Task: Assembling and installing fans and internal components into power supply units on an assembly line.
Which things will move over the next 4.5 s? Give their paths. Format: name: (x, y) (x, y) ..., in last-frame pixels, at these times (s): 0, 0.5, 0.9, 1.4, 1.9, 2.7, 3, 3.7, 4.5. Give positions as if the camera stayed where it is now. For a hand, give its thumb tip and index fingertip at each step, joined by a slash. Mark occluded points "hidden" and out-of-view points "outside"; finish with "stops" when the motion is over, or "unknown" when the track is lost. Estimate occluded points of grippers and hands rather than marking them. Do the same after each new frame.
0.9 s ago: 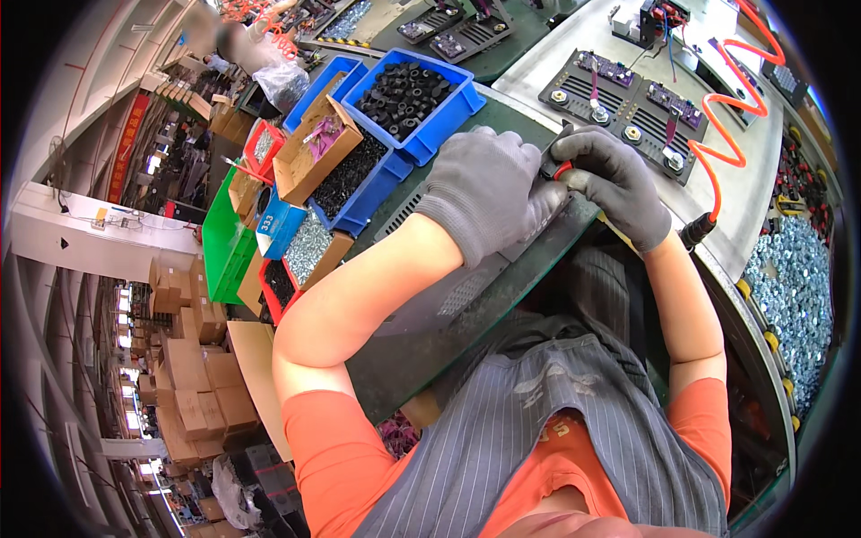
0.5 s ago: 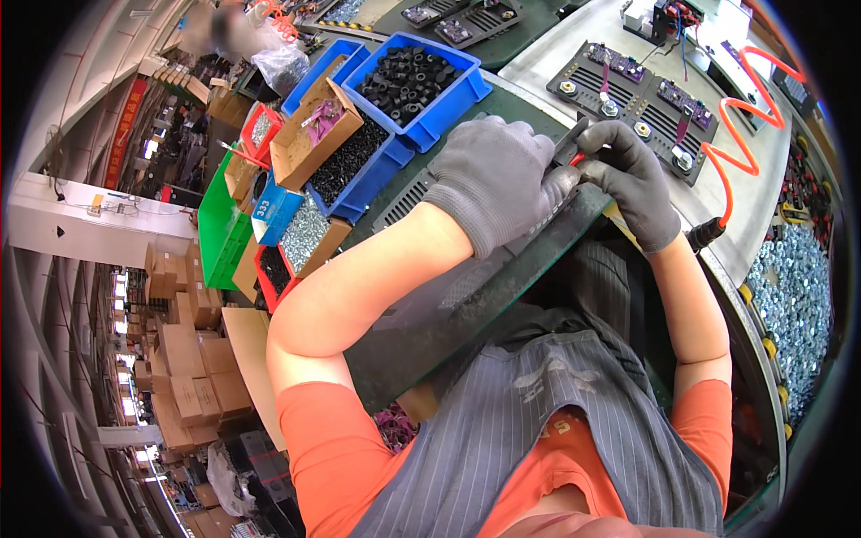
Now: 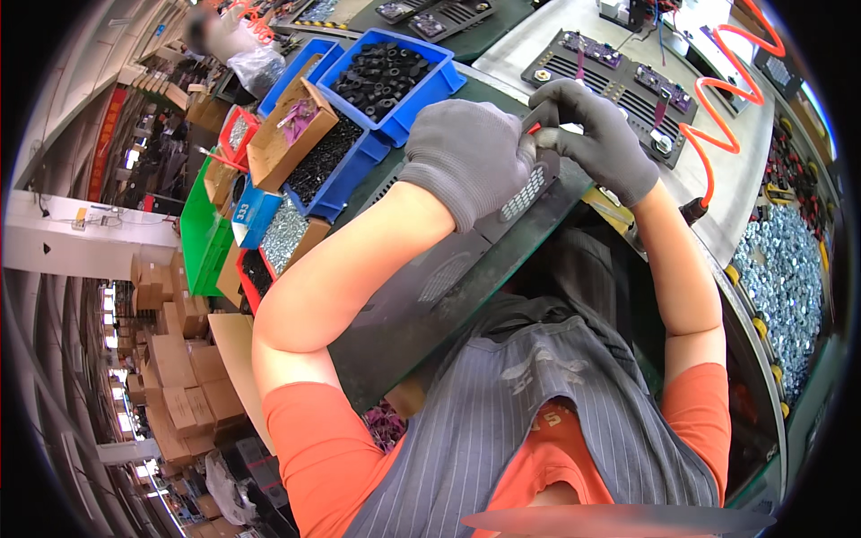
black and red power switch: hidden hidden (473, 231) (481, 225) hidden hidden hidden hidden (492, 237)
black square cooling fan: hidden hidden hidden hidden hidden hidden hidden (238, 339) (438, 243)
black square cooling fan: hidden hidden hidden hidden hidden hidden hidden (242, 363) (480, 165)
left hand: (532, 144)/(495, 140) (475, 211)/(456, 120) (447, 281)/(408, 255) (448, 264)/(412, 254) (448, 257)/(430, 250) (307, 293)/(295, 302) (293, 269)/(281, 275) (237, 349)/(226, 344) (361, 207)/(357, 197)
right hand: (541, 142)/(534, 95) (462, 230)/(455, 182) (465, 259)/(475, 229) (473, 249)/(467, 201) (486, 214)/(483, 184) (458, 179)/(489, 177) (473, 174)/(501, 169) (488, 194)/(508, 177) (736, 189)/(722, 182)

